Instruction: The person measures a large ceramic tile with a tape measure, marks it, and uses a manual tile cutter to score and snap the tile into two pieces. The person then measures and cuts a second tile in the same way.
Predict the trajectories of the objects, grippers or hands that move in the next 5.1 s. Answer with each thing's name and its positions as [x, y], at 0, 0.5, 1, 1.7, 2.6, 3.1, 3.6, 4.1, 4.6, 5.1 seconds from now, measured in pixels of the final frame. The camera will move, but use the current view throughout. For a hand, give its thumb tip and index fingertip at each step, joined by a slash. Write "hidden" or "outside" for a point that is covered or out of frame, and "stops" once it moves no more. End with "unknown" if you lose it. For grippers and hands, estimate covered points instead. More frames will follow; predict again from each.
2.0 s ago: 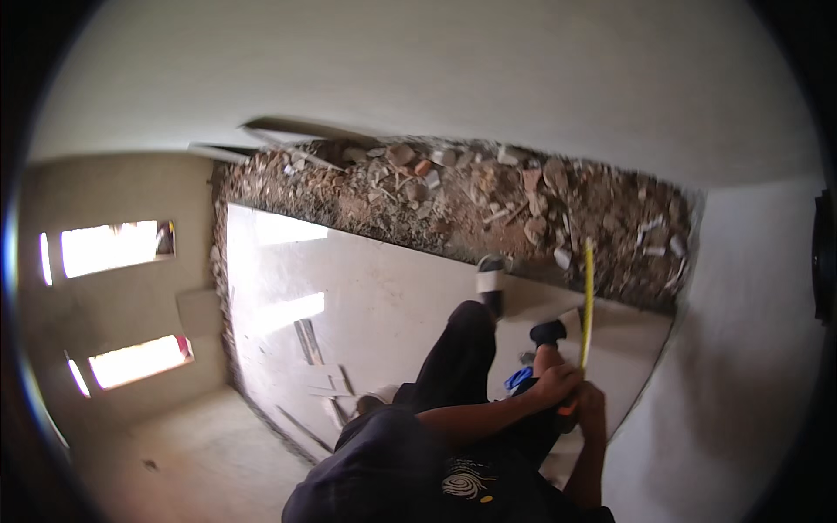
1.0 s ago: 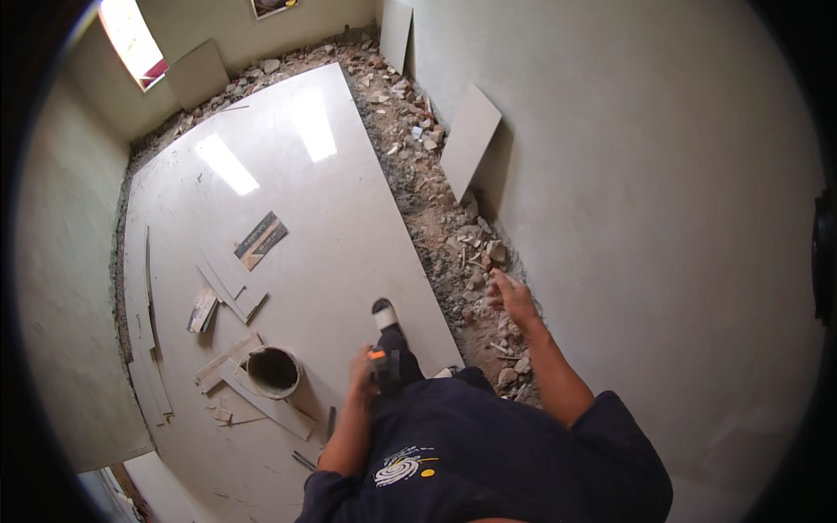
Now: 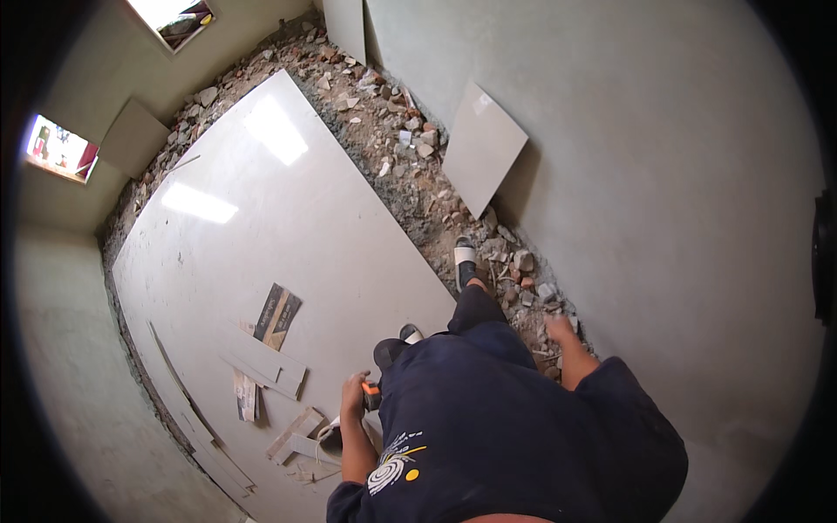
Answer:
orange and black tape measure: [371, 395] [429, 402] [434, 402] [413, 312] [472, 404] [522, 423] [543, 423] [536, 399] [524, 392] [522, 391]
large beige ceramic tile: [483, 149] [479, 157] [471, 174] [531, 255] [471, 419] [501, 426] [520, 422] [528, 397] [526, 386] [527, 384]
left hand: [362, 377]/[369, 374] [423, 390]/[431, 395] [427, 386]/[433, 390] [436, 277]/[433, 300] [494, 402]/[482, 407] [538, 423]/[528, 426] [556, 420]/[548, 422] [548, 398]/[542, 398] [535, 392]/[530, 392] [534, 391]/[530, 390]
right hand: [544, 318]/[551, 329] [497, 127]/[511, 120] [480, 143]/[487, 147] [585, 254]/[581, 263] [501, 495]/[491, 491] [519, 503]/[511, 497] [542, 486]/[535, 481] [535, 450]/[531, 446] [520, 441]/[514, 439] [516, 439]/[507, 436]

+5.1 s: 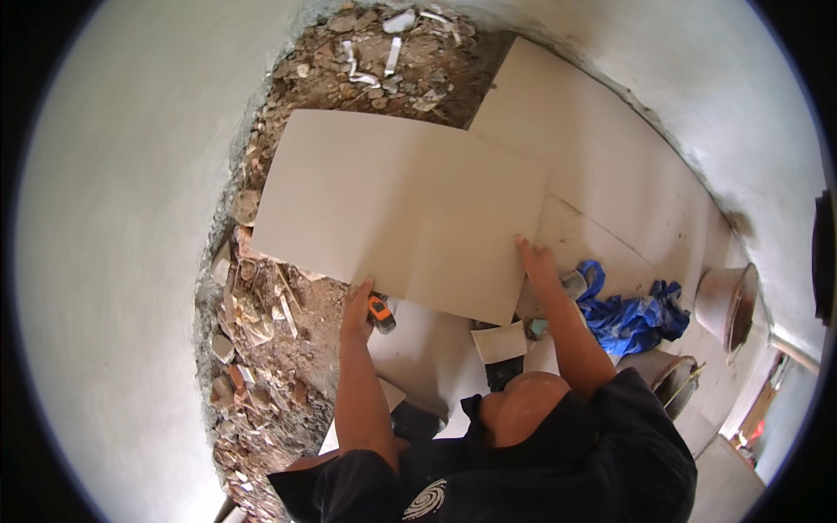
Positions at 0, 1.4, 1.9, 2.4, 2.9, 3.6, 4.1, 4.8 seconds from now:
orange and black tape measure: [381, 312] [458, 335] [413, 339] [411, 321] [416, 313] [324, 333] [293, 304] [295, 304]
large beige ceramic tile: [403, 209] [368, 210] [386, 207] [375, 205] [376, 206] [363, 237] stops
left hand: [369, 277]/[375, 282] [483, 294]/[456, 269] [405, 292]/[407, 309] [388, 284]/[396, 295] [386, 283]/[394, 293] [308, 288]/[313, 302] [290, 260]/[288, 281] [293, 262]/[290, 284]
right hand: [520, 238]/[520, 252] [477, 301]/[472, 299] [512, 189]/[515, 188] [428, 118]/[440, 105] [414, 116]/[436, 105] [436, 177]/[452, 194] [433, 210]/[439, 222] [431, 222]/[443, 234]

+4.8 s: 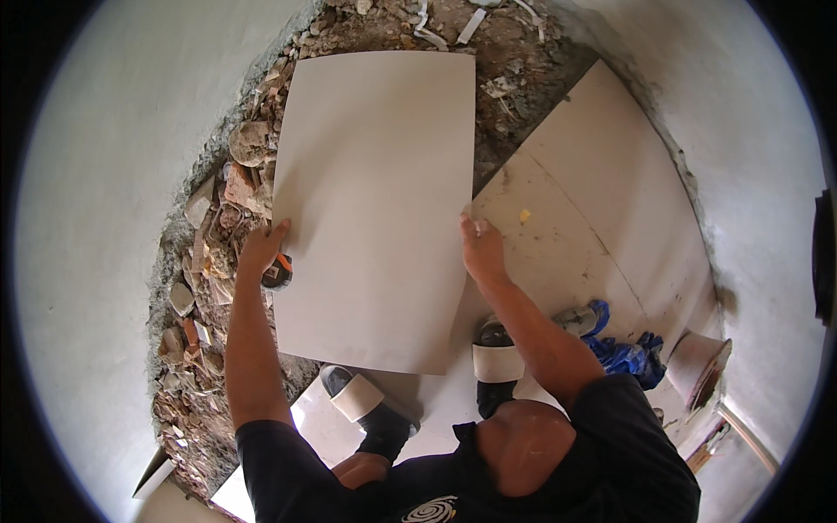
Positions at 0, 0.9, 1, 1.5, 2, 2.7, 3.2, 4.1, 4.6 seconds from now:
orange and black tape measure: [277, 269] [280, 269] [279, 271] [237, 325] [302, 423] [311, 412] [317, 411] [340, 400] [357, 412]
left hand: [287, 220]/[275, 243] [285, 221]/[275, 244] [284, 221]/[276, 242] [257, 280]/[240, 285] [301, 382]/[304, 397] [314, 372]/[316, 385] [323, 372]/[325, 384] [368, 381]/[329, 312] [398, 401]/[361, 316]
right hand: [462, 217]/[467, 232] [463, 219]/[467, 228] [464, 218]/[467, 228] [458, 215]/[461, 219] [460, 216]/[459, 220] [463, 213]/[462, 214] [466, 214]/[463, 222] [361, 368]/[342, 339] [376, 387]/[370, 370]

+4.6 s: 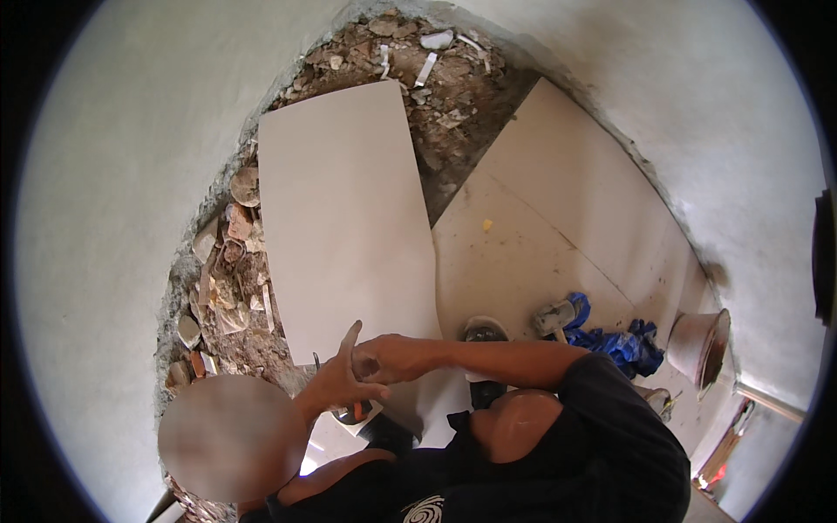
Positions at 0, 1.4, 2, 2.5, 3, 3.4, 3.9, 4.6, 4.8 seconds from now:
orange and black tape measure: [353, 411] [327, 405] [326, 393] [324, 395] [326, 394] [328, 392] stops
left hand: [388, 395]/[352, 325] [317, 383]/[328, 388] [313, 374]/[321, 376] [311, 375]/[319, 379] [312, 375]/[319, 375] stops
right hand: [368, 385]/[363, 372] [276, 201]/[288, 201] [274, 158]/[285, 157] [280, 142]/[290, 142] [279, 131]/[290, 133] [282, 127]/[294, 130] [280, 126]/[292, 130] [285, 120]/[298, 124] [286, 122]/[298, 124]

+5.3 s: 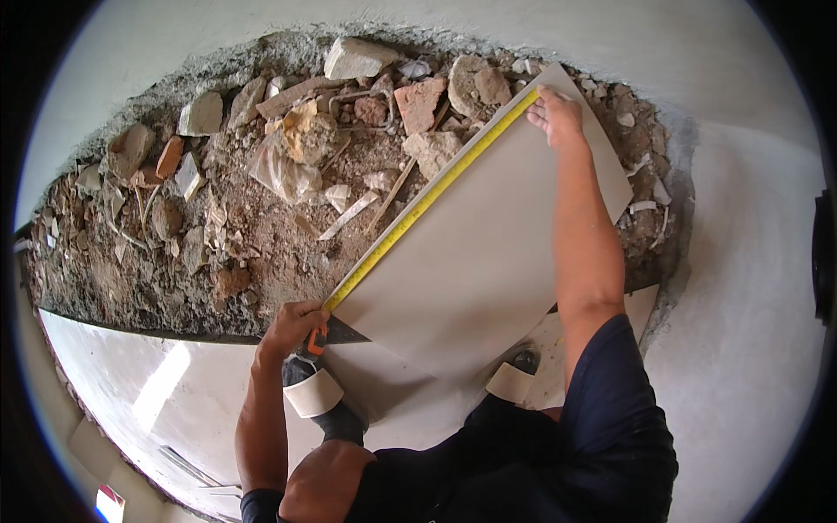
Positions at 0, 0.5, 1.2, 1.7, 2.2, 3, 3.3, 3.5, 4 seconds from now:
orange and black tape measure: [313, 341] [316, 342] [319, 342] [317, 342] [367, 415] [451, 423] [455, 422] stops
left hand: [324, 318]/[323, 326] [325, 317]/[324, 328] [327, 317]/[327, 329] [330, 317]/[327, 325] [391, 380]/[389, 375] [447, 399]/[439, 402] [450, 396]/[440, 401] [447, 394]/[436, 398] [446, 387]/[433, 397]
right hand: [538, 84]/[535, 89] [533, 83]/[531, 88] [535, 85]/[535, 93] [547, 87]/[546, 95] [746, 202]/[738, 206] [622, 206]/[620, 204] [618, 200]/[614, 202] [617, 197]/[611, 202] [620, 196]/[617, 196]

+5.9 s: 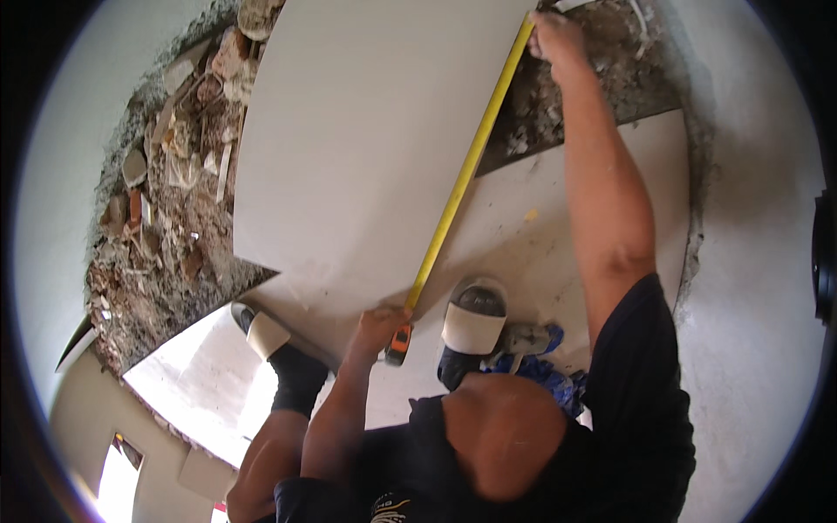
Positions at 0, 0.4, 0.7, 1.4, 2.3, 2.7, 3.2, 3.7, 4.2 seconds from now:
orange and black tape measure: [398, 344] [398, 345] [398, 344] [398, 344] [399, 348] [387, 359] [433, 302] [497, 301] [542, 299]
left hand: [408, 314]/[405, 321] [408, 314]/[404, 325] [409, 314]/[406, 326] [410, 316]/[407, 327] [409, 319]/[407, 328] [411, 332]/[409, 339] [456, 264]/[452, 277] [502, 252]/[487, 242] [360, 150]/[346, 145]
right hand: [526, 8]/[526, 19] [521, 13]/[531, 23] [517, 11]/[524, 16] [518, 14]/[524, 17] [520, 17]/[526, 21] [621, 97]/[614, 99] [510, 242]/[495, 246] [501, 268]/[484, 257] [563, 285]/[555, 290]

